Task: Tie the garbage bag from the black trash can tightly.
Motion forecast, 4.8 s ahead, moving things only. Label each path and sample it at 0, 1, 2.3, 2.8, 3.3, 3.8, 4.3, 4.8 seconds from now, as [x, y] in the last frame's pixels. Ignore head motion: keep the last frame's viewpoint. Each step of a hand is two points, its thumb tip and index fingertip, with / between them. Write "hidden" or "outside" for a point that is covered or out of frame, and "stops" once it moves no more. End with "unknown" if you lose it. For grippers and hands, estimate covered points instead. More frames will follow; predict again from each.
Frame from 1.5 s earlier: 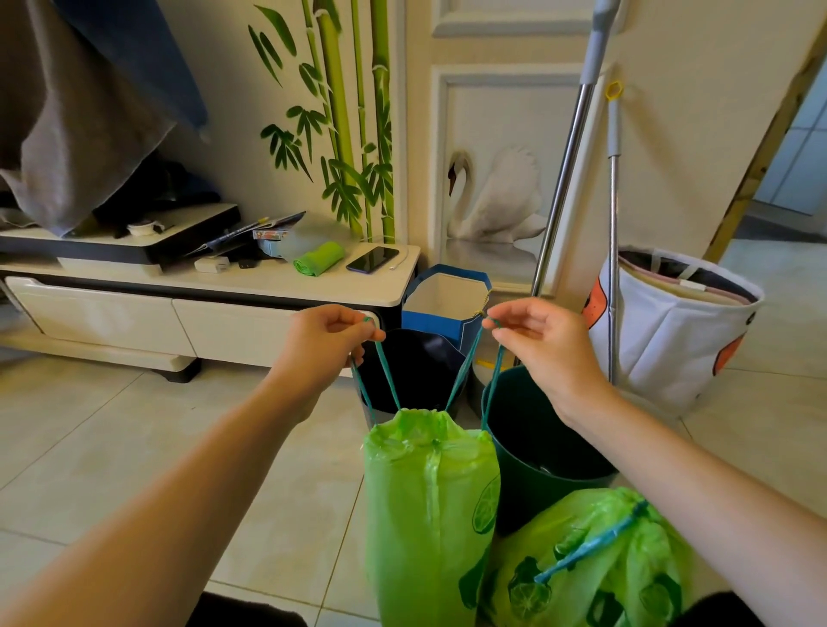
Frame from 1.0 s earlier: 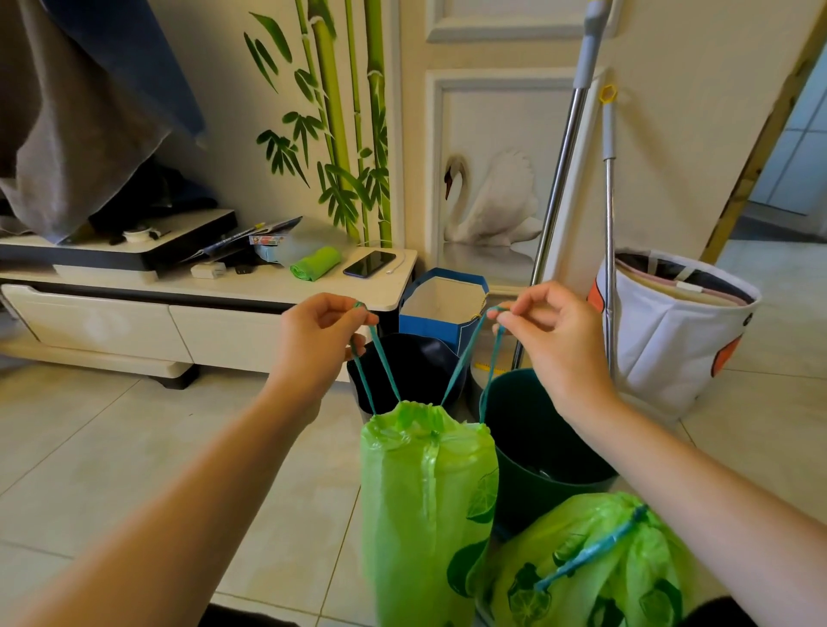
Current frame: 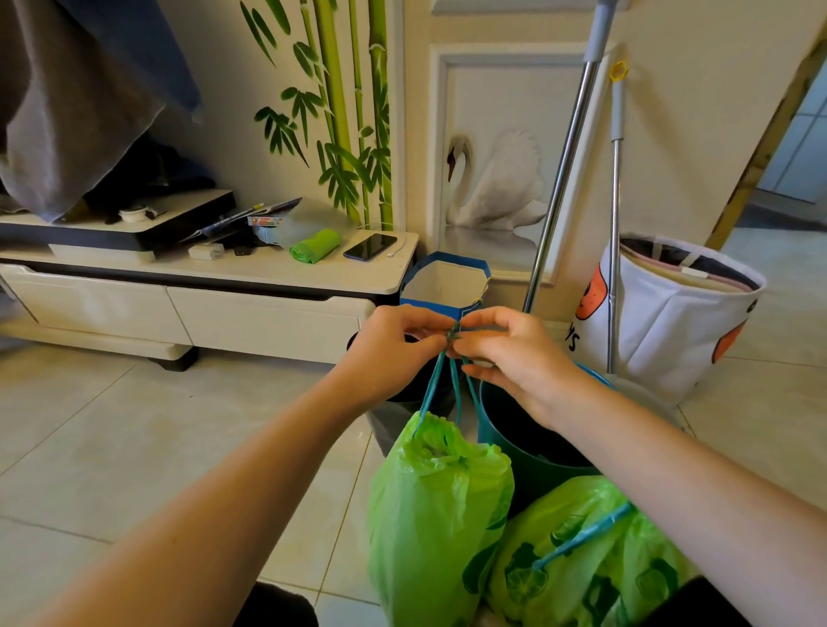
green drawstring garbage bag: [437, 520] [460, 516] [442, 524] [431, 524] [437, 539] [435, 539] [432, 531] [429, 546]
left hand: [443, 333]/[459, 320] [506, 439]/[464, 403] [444, 428]/[440, 422] [414, 404]/[413, 420] [441, 439]/[436, 451] [450, 422]/[443, 445] [428, 409]/[435, 416] [432, 443]/[429, 445]
right hand: [452, 347]/[456, 325] [467, 330]/[450, 339] [471, 323]/[463, 301] [515, 324]/[502, 313] [484, 312]/[471, 311] [480, 351]/[476, 350] [472, 414]/[473, 444] [429, 450]/[427, 446]

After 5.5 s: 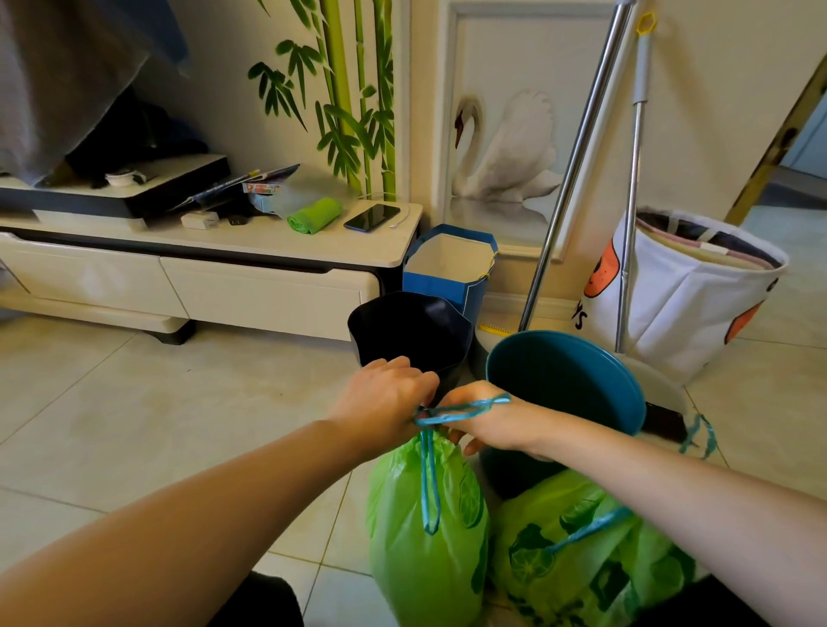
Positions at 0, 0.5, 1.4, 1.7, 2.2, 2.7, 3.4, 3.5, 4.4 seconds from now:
green drawstring garbage bag: [429, 530] [425, 528] [429, 530] [427, 524] [429, 521] [432, 524] [429, 525] [430, 525] [442, 513]
left hand: [428, 420]/[422, 407] [410, 413]/[415, 409] [417, 417]/[418, 417] [417, 416]/[415, 416] [424, 397]/[424, 403] [361, 365]/[353, 379] [316, 421]/[309, 434] [315, 421]/[309, 431] [464, 306]/[486, 316]
right hand: [433, 413]/[430, 427] [440, 426]/[412, 391] [474, 359]/[473, 361] [470, 353]/[469, 346] [498, 320]/[482, 324] [520, 354]/[499, 351] [527, 377]/[521, 376] [531, 377]/[524, 376] [480, 338]/[475, 300]

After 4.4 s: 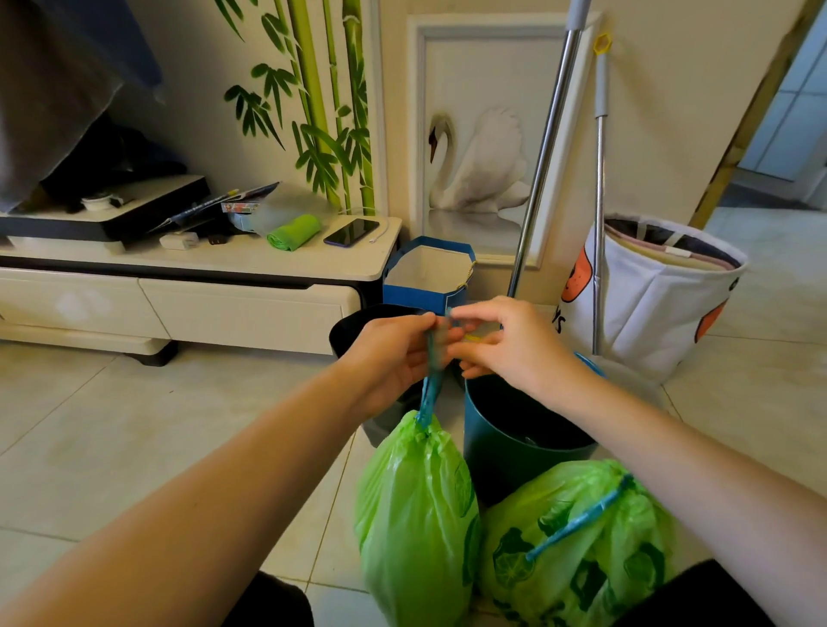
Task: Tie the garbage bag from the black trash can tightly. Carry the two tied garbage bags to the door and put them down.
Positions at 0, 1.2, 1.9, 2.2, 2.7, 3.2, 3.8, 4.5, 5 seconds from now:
green drawstring garbage bag: [417, 521] [424, 529] [418, 535] [416, 528] [420, 495] [438, 427] [542, 298] hidden hidden
green drawstring garbage bag: [576, 544] [594, 557] [585, 573] [583, 564] [563, 501] [563, 446] [711, 316] hidden hidden
left hand: [434, 318]/[455, 327] [478, 341]/[490, 350] [470, 342]/[482, 353] [474, 342]/[486, 350] [471, 351]/[479, 361] [464, 345]/[468, 355] [524, 263]/[522, 283] unknown
right hand: [449, 348]/[443, 312] [613, 433]/[630, 442] [569, 478]/[579, 488] [543, 433]/[551, 436] [508, 345]/[517, 338] [500, 352]/[505, 358] [823, 288]/outside unknown

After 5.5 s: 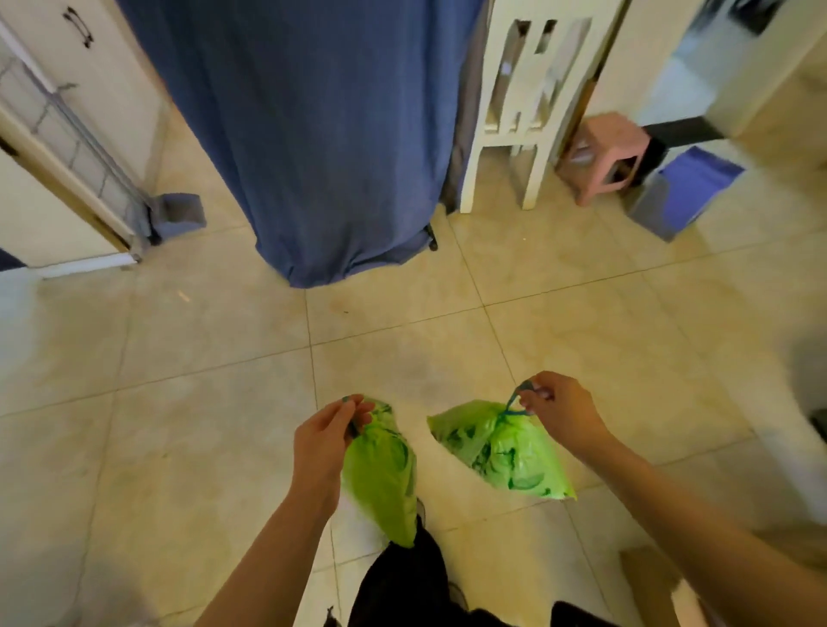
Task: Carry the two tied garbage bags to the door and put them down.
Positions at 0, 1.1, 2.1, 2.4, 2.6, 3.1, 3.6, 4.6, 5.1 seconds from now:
green drawstring garbage bag: [381, 472] [649, 215] outside outside outside outside outside outside outside
green drawstring garbage bag: [503, 449] [746, 250] outside outside outside outside outside outside outside
left hand: [350, 407]/[363, 403] [651, 160]/[657, 164] outside outside outside outside outside outside outside
right hand: [526, 399]/[524, 403] [796, 227]/[786, 229] outside outside outside outside outside outside outside

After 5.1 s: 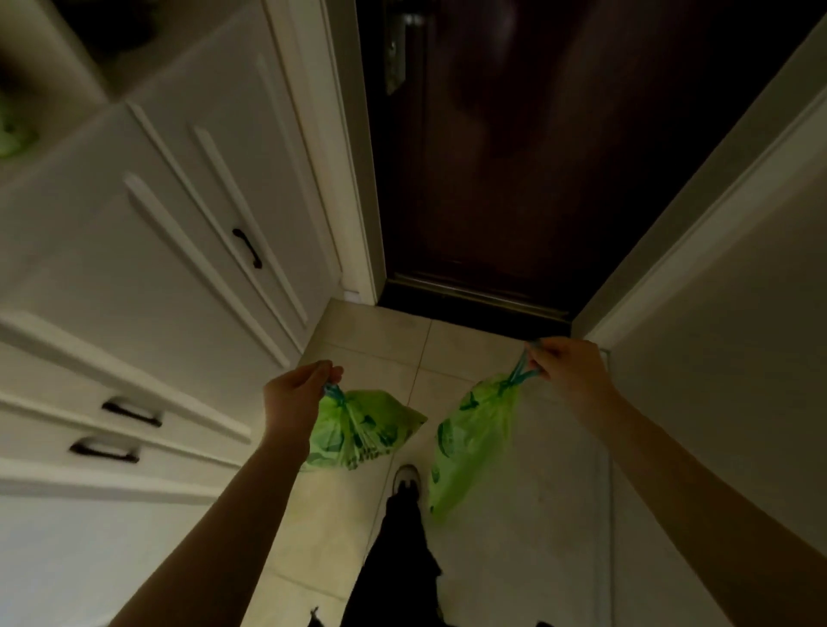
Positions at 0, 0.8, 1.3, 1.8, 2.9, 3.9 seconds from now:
green drawstring garbage bag: [358, 428] [393, 243] [397, 237] [384, 268] [354, 252] [353, 252]
green drawstring garbage bag: [472, 440] [460, 224] [453, 201] [423, 245] [379, 240] [384, 247]
left hand: [328, 366]/[332, 367] [370, 227]/[363, 230] [370, 234]/[365, 238] [370, 266]/[370, 271] [339, 246]/[338, 246] [346, 256]/[339, 258]
right hand: [532, 348]/[526, 360] [489, 190]/[491, 194] [468, 180]/[463, 181] [439, 216]/[437, 223] [380, 214]/[378, 219] [392, 218]/[388, 219]

